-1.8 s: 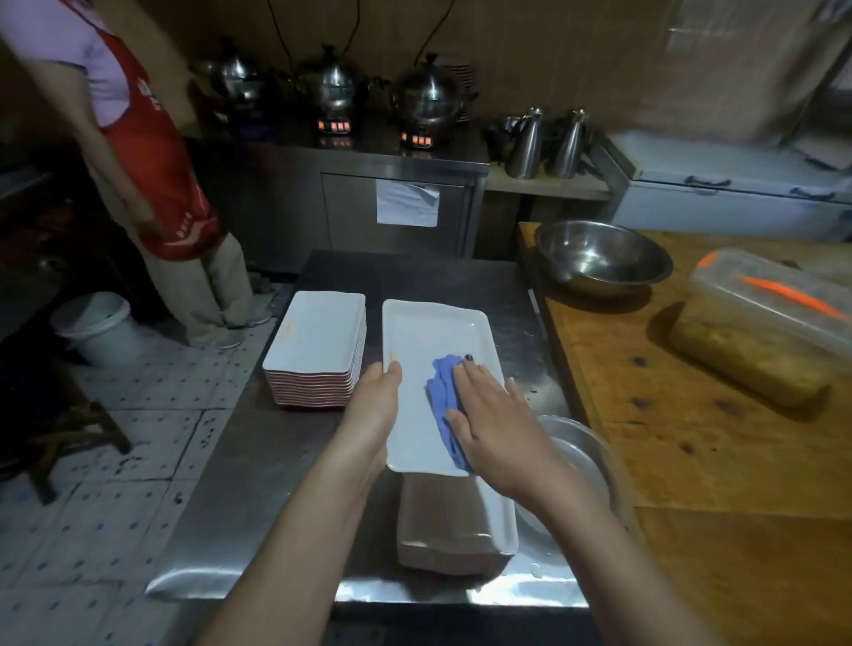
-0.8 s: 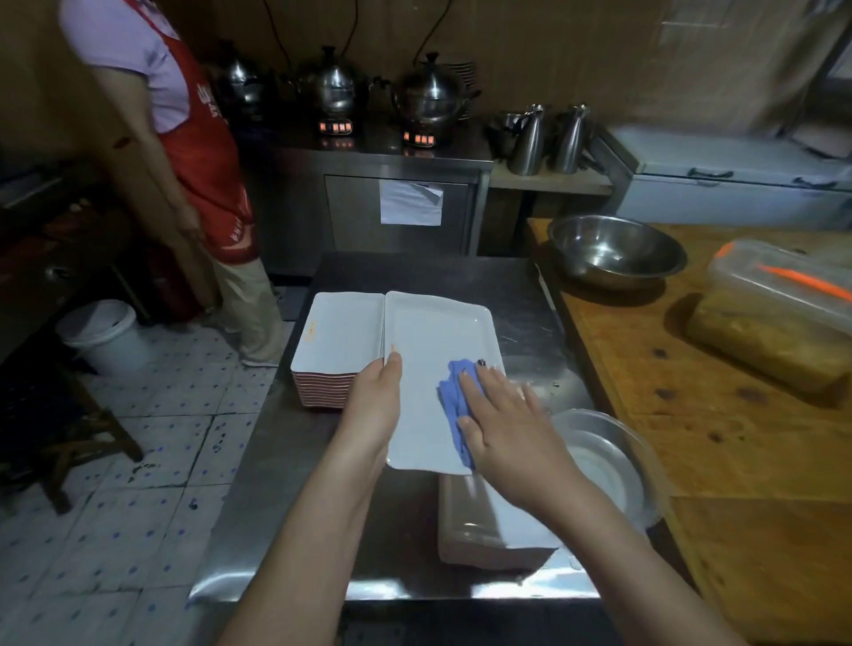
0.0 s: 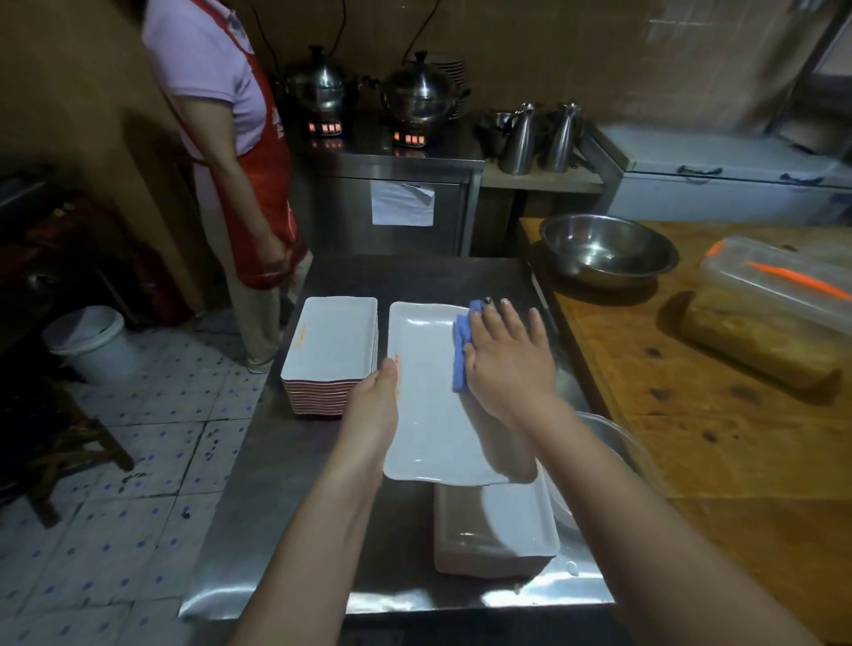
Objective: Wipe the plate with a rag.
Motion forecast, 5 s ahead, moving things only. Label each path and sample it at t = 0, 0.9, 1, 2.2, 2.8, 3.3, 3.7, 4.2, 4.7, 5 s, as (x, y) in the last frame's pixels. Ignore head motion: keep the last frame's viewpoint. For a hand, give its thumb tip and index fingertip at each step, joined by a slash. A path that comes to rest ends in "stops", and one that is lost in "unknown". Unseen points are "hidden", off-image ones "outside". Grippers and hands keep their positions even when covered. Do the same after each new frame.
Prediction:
blue rag: (465, 346) (406, 392) (399, 400) (414, 398) (427, 426) (504, 405) (554, 452) (539, 456) (501, 453) (438, 406)
white rectangular plate: (453, 393) (456, 374) (446, 371) (435, 378) (440, 406) (473, 452) (491, 477) (492, 467) stops
left hand: (390, 353)/(420, 373) (389, 345)/(416, 362) (381, 344)/(410, 359) (375, 343)/(397, 354) (385, 370)/(407, 386) (409, 410)/(437, 425) (444, 438)/(459, 461) (444, 447)/(444, 459) (423, 447)/(424, 453) (343, 383)/(345, 384)
right hand: (465, 334)/(471, 299) (404, 385)/(406, 339) (402, 401)/(400, 352) (413, 415)/(418, 364) (428, 423)/(422, 382) (505, 409)/(518, 393) (548, 443)/(560, 428) (543, 439)/(546, 429) (501, 432)/(512, 425) (441, 390)/(450, 381)

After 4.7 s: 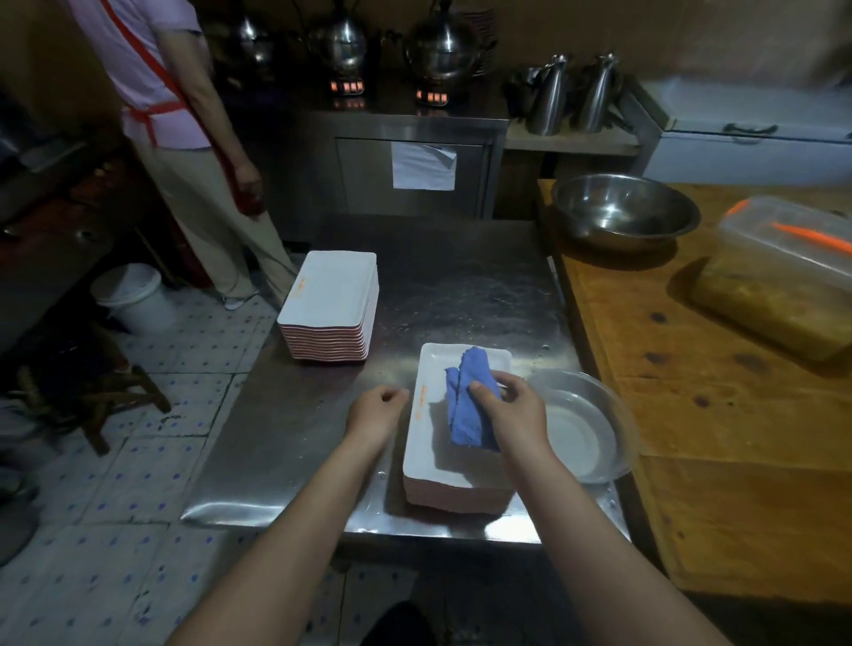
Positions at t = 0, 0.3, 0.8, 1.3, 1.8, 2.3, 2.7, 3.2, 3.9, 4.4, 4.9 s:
blue rag: (470, 397) (415, 351) (341, 289) (344, 292) (315, 263) (290, 313) (268, 327) (329, 332) (319, 337) (376, 310) (280, 356)
white rectangular plate: (329, 286) (329, 286) (331, 293) (333, 293) (323, 278) (308, 321) (318, 355) (312, 358) (334, 359) (340, 369) (338, 350)
left hand: (402, 390)/(404, 397) (327, 327)/(331, 328) (305, 280)/(290, 284) (298, 275)/(296, 284) (282, 254)/(284, 264) (262, 283)/(284, 300) (243, 309)/(281, 318) (248, 317)/(282, 335) (271, 313)/(305, 329) (277, 325)/(306, 345) (270, 316)/(301, 340)
right hand: (471, 377)/(484, 371) (417, 335)/(428, 329) (345, 276)/(356, 272) (349, 279)/(361, 277) (318, 243)/(331, 241) (295, 298)/(305, 292) (266, 341)/(267, 300) (325, 342)/(342, 305) (317, 347)/(327, 308) (367, 316)/(392, 282) (271, 374)/(283, 328)

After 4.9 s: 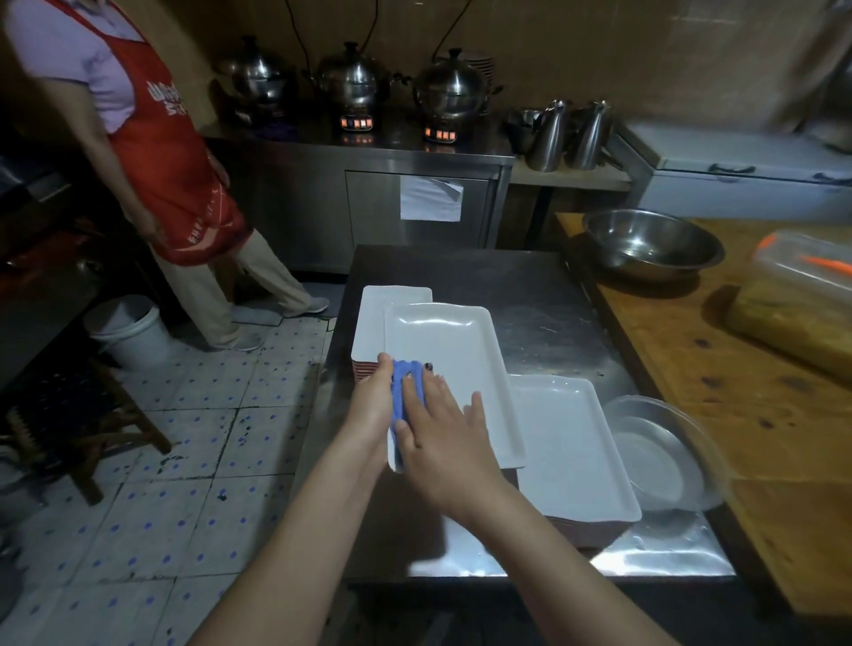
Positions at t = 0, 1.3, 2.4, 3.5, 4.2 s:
blue rag: (406, 393) (450, 411) (445, 360) (464, 416) (435, 429)
white rectangular plate: (450, 385) (422, 390) (435, 416) (400, 464) (394, 479)
left hand: (387, 352)/(418, 375) (368, 352)/(394, 374) (368, 367)/(393, 390) (350, 426)/(373, 451) (363, 458)/(351, 469)
right hand: (402, 412)/(403, 364) (450, 422)/(453, 373) (443, 368)/(449, 333) (452, 411)/(469, 382) (432, 410)/(444, 390)

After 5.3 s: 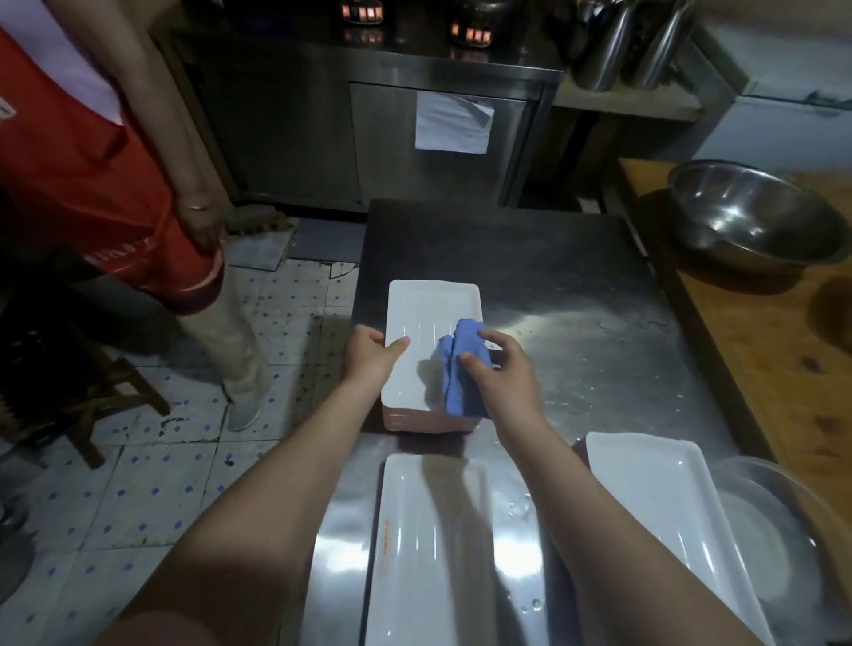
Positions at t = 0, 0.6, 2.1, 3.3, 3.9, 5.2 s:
blue rag: (465, 368) (470, 341) (563, 439) (446, 392) (497, 418) (483, 432)
white rectangular plate: (430, 345) (408, 327) hidden outside outside (441, 558)
left hand: (406, 340)/(385, 340) (374, 317)/(369, 325) (479, 482)/(524, 506) (371, 464)/(411, 486) (375, 464)/(412, 511) (354, 442)/(393, 491)
right hand: (463, 347)/(476, 329) (472, 319)/(486, 301) (570, 460)/(556, 387) (440, 412)/(445, 343) (500, 420)/(515, 358) (482, 430)/(498, 363)

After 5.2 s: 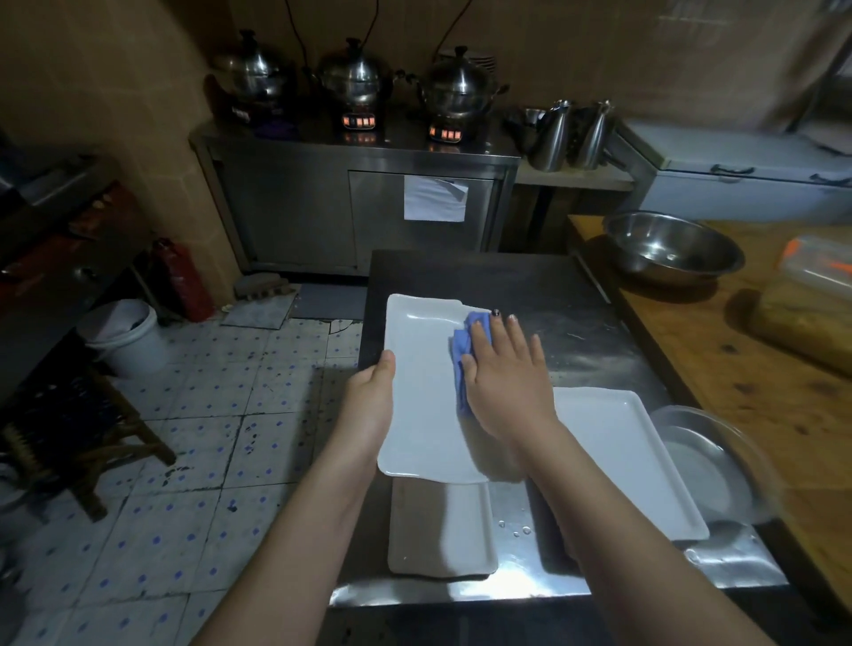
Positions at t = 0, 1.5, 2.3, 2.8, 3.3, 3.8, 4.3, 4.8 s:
blue rag: (469, 354) (490, 455) (467, 466) (472, 430) (461, 351) (465, 340) (451, 325) (424, 368)
white rectangular plate: (445, 389) (438, 491) (439, 501) (439, 521) stops
white rectangular plate: (427, 329) (427, 329) (427, 329) (427, 329) (438, 301) (439, 280) (436, 279) (430, 325)
left hand: (385, 348)/(412, 376) (393, 454)/(415, 471) (397, 472)/(392, 489) (392, 418)/(385, 426) (408, 339)/(390, 342) (388, 330)/(387, 334) (394, 320)/(391, 325) (385, 339)/(407, 349)
right hand: (467, 348)/(475, 311) (493, 451)/(497, 437) (452, 461)/(470, 448) (464, 416)/(476, 410) (458, 335)/(465, 336) (463, 326)/(470, 324) (449, 306)/(459, 303) (424, 355)/(432, 318)

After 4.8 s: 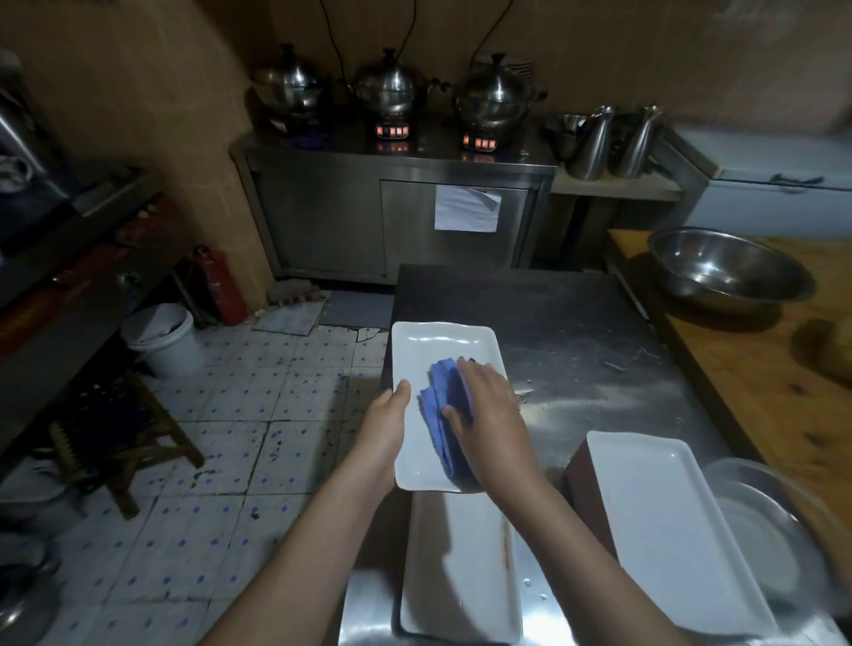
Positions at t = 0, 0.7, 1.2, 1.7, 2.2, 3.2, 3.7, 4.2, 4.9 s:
blue rag: (446, 410) (430, 373) (468, 442) (459, 444) (427, 377) (409, 459) (443, 462) (490, 437) (443, 470)
white rectangular plate: (449, 406) (472, 481) (437, 457) (427, 459) (475, 481) (444, 452) (444, 462) (454, 470) (469, 466)
left hand: (405, 378)/(428, 390) (409, 425)/(438, 441) (377, 405)/(407, 438) (374, 409)/(405, 438) (408, 424)/(433, 441) (380, 406)/(410, 425) (385, 411)/(417, 431) (395, 414)/(428, 442) (402, 410)/(432, 436)
right hand: (446, 396)/(457, 355) (432, 390)/(428, 348) (465, 459)/(475, 405) (455, 455)/(468, 401) (424, 400)/(429, 354) (404, 481)/(414, 420) (435, 481)/(451, 421) (485, 451)/(497, 401) (437, 490)/(447, 430)

